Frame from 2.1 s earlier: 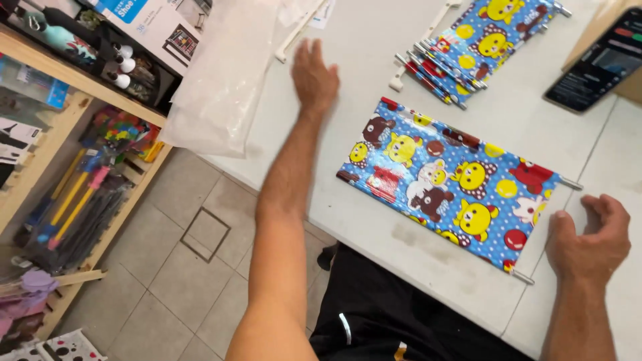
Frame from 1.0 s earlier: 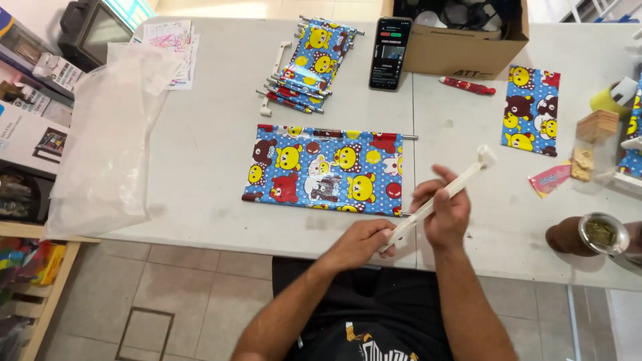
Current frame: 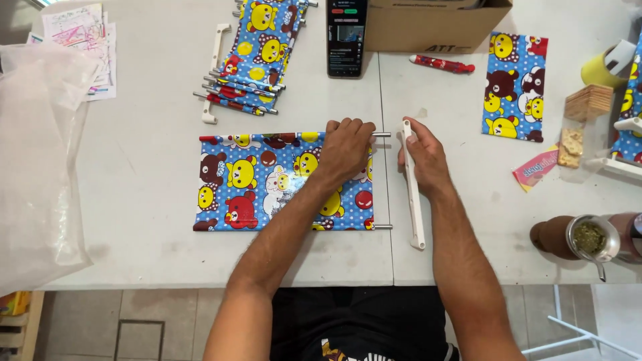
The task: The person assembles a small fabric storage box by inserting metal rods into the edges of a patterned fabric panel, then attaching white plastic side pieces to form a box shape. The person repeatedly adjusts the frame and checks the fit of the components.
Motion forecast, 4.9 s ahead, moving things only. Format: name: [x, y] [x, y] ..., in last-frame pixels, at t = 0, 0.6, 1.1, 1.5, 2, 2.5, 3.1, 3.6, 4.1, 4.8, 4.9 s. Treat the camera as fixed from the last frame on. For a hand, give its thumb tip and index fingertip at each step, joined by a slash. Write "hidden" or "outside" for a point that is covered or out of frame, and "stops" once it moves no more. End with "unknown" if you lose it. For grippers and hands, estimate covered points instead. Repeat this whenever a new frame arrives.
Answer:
blue cartoon fabric panel with metal rods: [287, 182] [288, 181] [289, 186] [288, 181] [283, 191] [278, 199] [278, 198] [275, 208] [278, 157] [364, 161] [365, 162]
white plastic side piece: [413, 185] [402, 184] [395, 183] [391, 171] [394, 198] [389, 196] [386, 194] [382, 213] [369, 238] [346, 223] [344, 222]
left hand: [374, 136]/[373, 133] [380, 134]/[379, 136] [379, 135]/[383, 125] [386, 223]/[387, 217] [381, 240]/[378, 236] [379, 242]/[381, 239] [381, 242]/[382, 239] [343, 270]/[354, 264] [313, 257]/[299, 265] [295, 213]/[294, 211] [295, 213]/[294, 210]
right hand: [411, 139]/[405, 119] [399, 139]/[395, 122] [387, 140]/[391, 120] [394, 200]/[404, 185] [402, 223]/[404, 205] [398, 224]/[399, 205] [392, 229]/[395, 206] [372, 249]/[372, 228] [409, 235]/[430, 224] [401, 210]/[407, 209] [402, 207]/[409, 206]

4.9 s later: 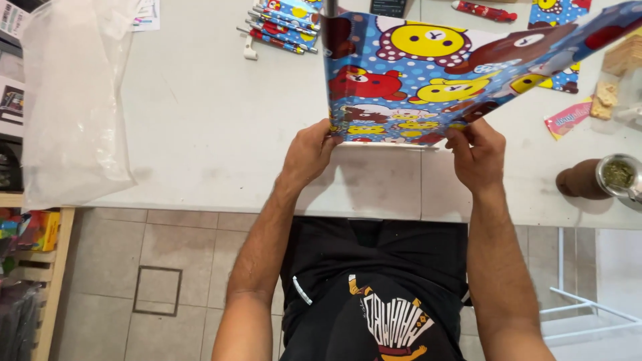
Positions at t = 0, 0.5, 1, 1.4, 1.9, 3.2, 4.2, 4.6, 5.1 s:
blue cartoon fabric panel with metal rods: [413, 85] [429, 78] [355, 134] [355, 134] [355, 134] [355, 134] [325, 142] [328, 135] [333, 133]
white plastic side piece: [386, 146] [315, 165] [251, 125] stops
white plastic side piece: [251, 43] [251, 43] outside [227, 19] [328, 165] [368, 205] [462, 120] [470, 115] [461, 123]
left hand: [339, 137]/[339, 135] [301, 85]/[304, 74] [263, 55]/[262, 46] [218, 71]/[218, 63] [269, 200]/[285, 181] [318, 187]/[305, 156] [400, 105]/[402, 95] [411, 92]/[405, 91] [419, 90]/[412, 95]
right hand: [447, 126]/[452, 129] [410, 169]/[411, 163] [359, 213]/[348, 204] [372, 217]/[361, 206] [416, 188]/[386, 176] [396, 228]/[395, 239] [462, 105]/[481, 69] [454, 93]/[451, 66] [442, 104]/[440, 78]

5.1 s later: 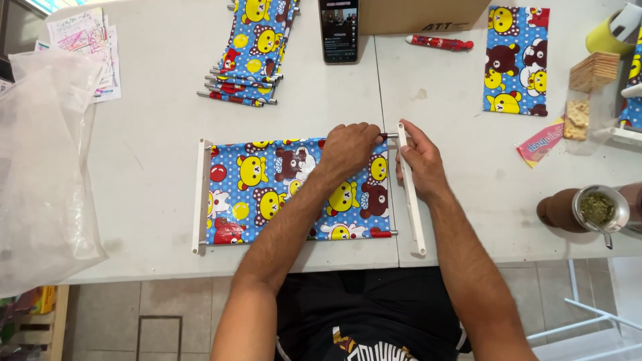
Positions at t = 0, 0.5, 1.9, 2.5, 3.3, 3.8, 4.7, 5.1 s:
blue cartoon fabric panel with metal rods: [297, 191] [295, 191] [274, 192] [271, 190] [270, 195] [274, 191] [275, 189] [282, 194]
white plastic side piece: [200, 197] [200, 197] [164, 212] [159, 211] [162, 222] [167, 210] [169, 210] [173, 216]
white plastic side piece: [412, 189] [403, 189] [382, 188] [376, 185] [378, 175] [378, 177] [377, 171] [384, 182]
left hand: [380, 137]/[376, 140] [380, 139]/[378, 141] [374, 230]/[374, 226] [380, 226]/[375, 225] [370, 224]/[374, 220] [375, 226]/[378, 223] [374, 223]/[377, 227] [287, 223]/[278, 206]
right hand: [404, 150]/[401, 122] [396, 152]/[397, 124] [392, 224]/[398, 201] [385, 215]/[386, 197] [386, 207]/[394, 199] [384, 210]/[397, 206] [381, 205]/[391, 202] [376, 217]/[392, 191]

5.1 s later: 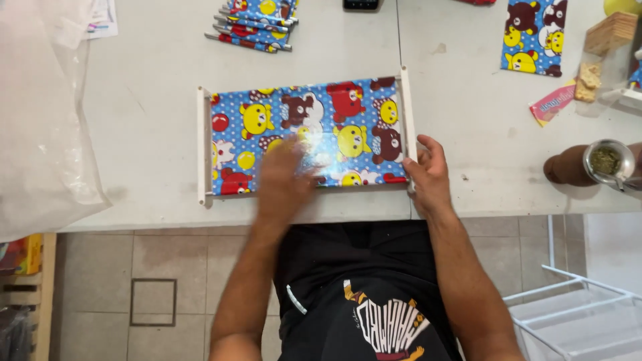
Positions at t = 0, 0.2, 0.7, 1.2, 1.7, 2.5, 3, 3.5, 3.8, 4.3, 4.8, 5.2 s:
blue cartoon fabric panel with metal rods: [306, 136] [315, 147] [358, 139] [375, 144] [373, 168] [374, 216] [382, 211] [362, 179] [356, 154] [369, 125] [366, 123] [366, 132]
white plastic side piece: [202, 145] [208, 153] [228, 142] [240, 134] [209, 176] [205, 235] [215, 231] [224, 193] [217, 147] [237, 124] [225, 127] [209, 137]
white plastic side piece: [409, 128] [416, 138] [485, 136] [501, 147] [541, 165] [560, 221] [561, 224] [504, 187] [495, 150] [510, 111] [508, 109] [528, 119]
left hand: [309, 168]/[302, 149] [218, 174]/[207, 170] [218, 169]/[244, 170] [238, 161]/[261, 177] [184, 152]/[158, 96] [139, 171]/[170, 166] [151, 199]/[172, 186] [182, 166]/[199, 150] [222, 165]/[239, 168] [238, 147]/[258, 174] [234, 163]/[257, 176] [228, 172]/[252, 177]
right hand: [400, 164]/[415, 139] [410, 173]/[415, 138] [495, 158]/[468, 171] [505, 171]/[486, 168] [565, 142]/[556, 93] outside/[616, 149] outside/[625, 150] [581, 142]/[549, 135] [495, 161]/[485, 132] [480, 153]/[464, 143] [485, 148]/[469, 131] [496, 155]/[479, 130]

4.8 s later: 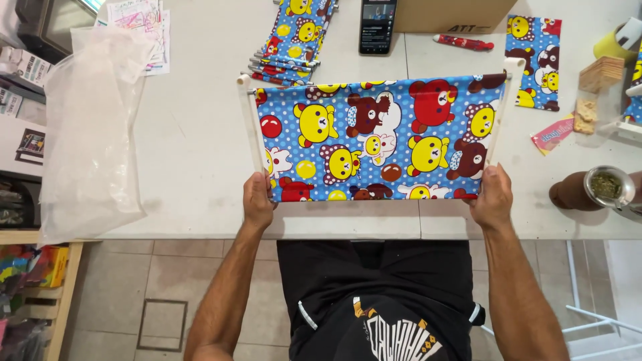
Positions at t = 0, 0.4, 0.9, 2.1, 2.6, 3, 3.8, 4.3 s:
blue cartoon fabric panel with metal rods: [375, 140] [375, 148] [378, 177] [377, 201] [372, 123] [365, 76] [356, 74] [366, 145]
white plastic side piece: [255, 140] [241, 148] [237, 179] [237, 206] [199, 45] hidden hidden [189, 171]
white plastic side piece: [500, 128] [515, 135] [532, 182] [520, 207] [500, 202] [373, 166] [374, 162] [560, 127]
left hand: [259, 172]/[278, 186] [254, 178]/[274, 184] [212, 147]/[196, 96] [192, 175]/[219, 172] [243, 170]/[238, 149] [326, 124]/[326, 108] [312, 109]/[315, 110] [374, 233]/[378, 220]
right hand: [482, 164]/[469, 150] [492, 170]/[477, 148] [552, 149]/[588, 95] [617, 168]/[590, 168] [601, 166]/[569, 169] [424, 151]/[427, 144] [439, 146]/[460, 131] [506, 154]/[513, 152]

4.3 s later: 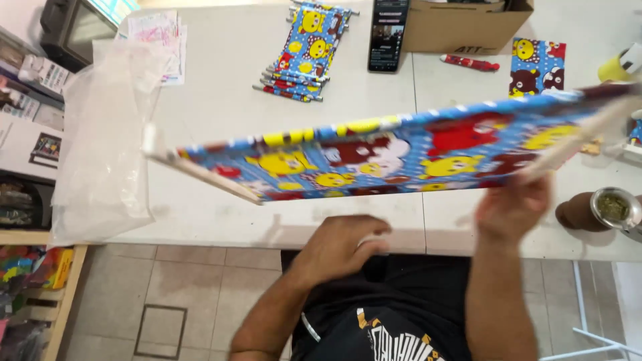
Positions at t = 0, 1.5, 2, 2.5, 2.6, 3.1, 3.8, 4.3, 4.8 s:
blue cartoon fabric panel with metal rods: [376, 155] [389, 117] [388, 108] [467, 67] [539, 38] outside [392, 149] [354, 188] [361, 187]
white plastic side piece: [201, 174] [375, 170] [374, 171] [435, 177] [489, 157] outside [305, 228] [263, 203] hidden
white plastic side piece: [572, 145] [441, 45] [427, 30] hidden hidden hidden [486, 83] [445, 177] [448, 169]
left hand: [383, 243]/[388, 231] [334, 165]/[330, 169] [336, 165]/[330, 170] [386, 146]/[382, 150] [436, 128]/[431, 126] [622, 59]/[616, 52] [297, 174]/[299, 175] [290, 119]/[290, 122] [311, 75]/[321, 64]
right hand: [517, 170]/[524, 168] [415, 163]/[413, 161] [416, 166]/[415, 160] [483, 214]/[491, 209] [481, 216]/[487, 213] [495, 212]/[493, 211] [523, 218]/[513, 192] [446, 220]/[455, 211] [459, 207]/[468, 199]

